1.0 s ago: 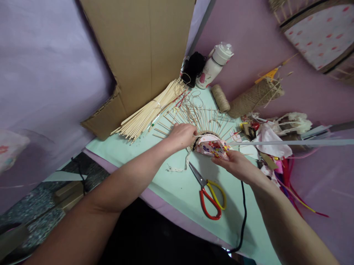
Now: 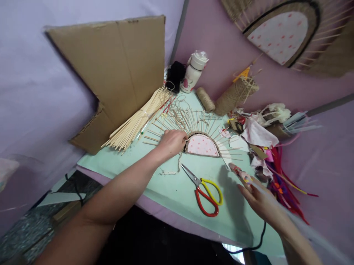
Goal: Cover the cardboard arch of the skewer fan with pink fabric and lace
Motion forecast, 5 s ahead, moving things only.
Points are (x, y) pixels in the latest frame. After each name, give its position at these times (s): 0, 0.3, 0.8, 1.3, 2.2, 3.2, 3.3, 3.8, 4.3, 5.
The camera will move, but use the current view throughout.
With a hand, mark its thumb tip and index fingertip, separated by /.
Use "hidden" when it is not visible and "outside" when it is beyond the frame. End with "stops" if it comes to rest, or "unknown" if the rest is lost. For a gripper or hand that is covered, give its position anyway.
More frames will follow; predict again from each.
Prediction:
colorful patterned glue gun: (240, 178) (248, 184) (252, 174) stops
cream lace strip: (178, 169) (178, 169) (178, 169) (178, 169) (187, 167) (191, 168) stops
left hand: (189, 140)/(193, 141) (191, 144)/(194, 145) (191, 148)/(196, 140) (192, 150)/(196, 138) (191, 155)/(194, 140) (193, 142)/(197, 132) (193, 142)/(198, 132) (191, 144)/(197, 131) (192, 145)/(198, 132) (190, 147)/(197, 135)

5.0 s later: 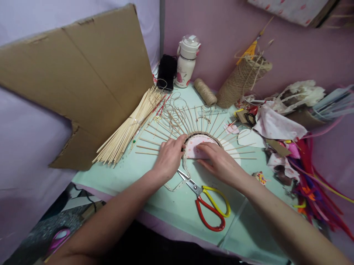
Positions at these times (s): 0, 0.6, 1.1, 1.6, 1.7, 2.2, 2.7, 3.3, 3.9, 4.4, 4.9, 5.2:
loose jute twine strand: (172, 116) (172, 116) (162, 151) (160, 155) (159, 156) (160, 156) (157, 173) (163, 172) (152, 238) stops
left hand: (187, 151)/(193, 138) (192, 138)/(204, 123) (196, 133)/(198, 135) (188, 134)/(194, 130) (191, 134)/(196, 132) (189, 131)/(189, 136) (190, 145)/(191, 146) (177, 169)/(176, 170) (197, 142)/(206, 123) (196, 145)/(199, 121) (196, 147)/(198, 122) (174, 136)/(174, 127)
right hand: (207, 158)/(201, 150) (207, 158)/(203, 150) (206, 158)/(202, 150) (206, 159)/(202, 151) (206, 159)/(202, 151) (207, 160)/(201, 152) (205, 160)/(201, 152) (210, 155)/(206, 148) (224, 143)/(216, 129) (227, 149)/(221, 131) (230, 153)/(228, 133) (230, 155)/(224, 146)

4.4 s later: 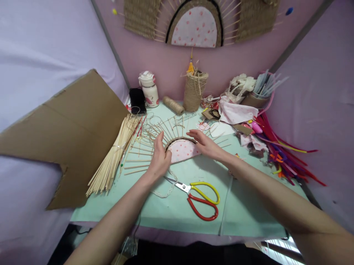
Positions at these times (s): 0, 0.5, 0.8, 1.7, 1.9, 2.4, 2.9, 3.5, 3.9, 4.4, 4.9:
skewer fan with pink dotted arch: (181, 145) (181, 145) (178, 147) (179, 148) (179, 148) (179, 148) (177, 147) (179, 146) (179, 146) (177, 147) (174, 147)
cream lace strip: (172, 187) (172, 187) (172, 187) (170, 182) (170, 181) (171, 182) (173, 178) stops
loose jute twine strand: (128, 226) (128, 226) (128, 226) (128, 226) (128, 226) (128, 226) (128, 226) (128, 226) (128, 226) (128, 226) (132, 217)
left hand: (176, 152)/(172, 132) (175, 154)/(170, 134) (149, 152)/(147, 144) (172, 163)/(173, 156) (173, 164)/(172, 155) (175, 162)/(173, 156) (172, 162)/(169, 142) (183, 162)/(174, 134) (185, 146)/(179, 127) (165, 136)/(161, 125) (144, 177)/(148, 172)
right hand: (203, 147)/(193, 134) (205, 150)/(198, 134) (205, 151)/(198, 146) (181, 164)/(182, 167) (181, 161)/(183, 163) (184, 160)/(186, 162) (203, 150)/(200, 144) (202, 151)/(194, 136) (197, 148)/(187, 133) (198, 146)/(192, 132) (197, 156)/(189, 141)

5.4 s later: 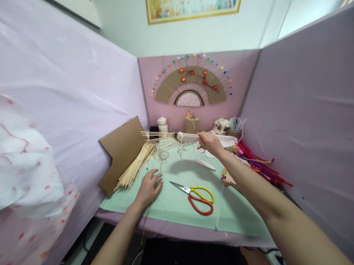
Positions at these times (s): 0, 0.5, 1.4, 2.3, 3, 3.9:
skewer fan with pink dotted arch: (189, 139) (188, 121) (196, 103) (186, 138) (189, 135) (186, 144)
cream lace strip: (181, 149) (179, 134) (182, 118) (180, 153) (184, 158) (191, 154)
white semicircle cutout: (205, 164) (202, 164) (197, 163) (167, 181) stops
left hand: (166, 181)/(168, 175) (156, 169)/(158, 172) (200, 162)/(199, 156) (176, 132)/(181, 138) (178, 136)/(183, 138) (173, 149)/(177, 145)
right hand: (207, 138)/(202, 135) (209, 118)/(204, 115) (216, 104)/(212, 99) (206, 138)/(200, 135) (188, 152)/(186, 156) (213, 150)/(213, 152)

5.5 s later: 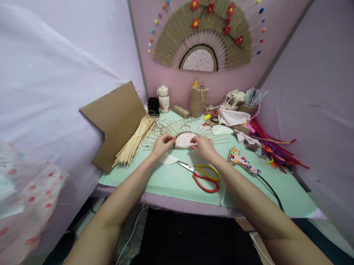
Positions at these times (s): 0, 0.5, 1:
cream lace strip: (186, 147) (177, 148) (181, 146)
left hand: (182, 139)/(183, 140) (178, 144)/(187, 141) (185, 150)/(189, 145)
right hand: (199, 144)/(198, 142) (186, 149)/(185, 150) (188, 147)/(188, 142)

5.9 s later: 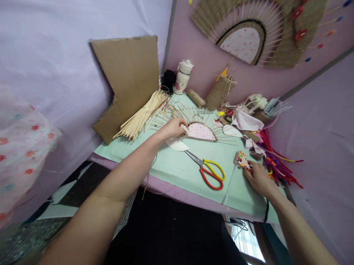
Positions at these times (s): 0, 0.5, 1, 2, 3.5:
cream lace strip: (184, 128) (188, 138) (193, 148) (200, 145) (190, 138)
left hand: (188, 132)/(193, 129) (191, 139)/(195, 134) (190, 131)/(193, 131) (194, 134)/(194, 132) (192, 141)/(195, 133)
right hand: (252, 167)/(253, 161) (191, 142)/(197, 136) (210, 148)/(210, 148) (218, 143)/(218, 144) (202, 140)/(202, 139)

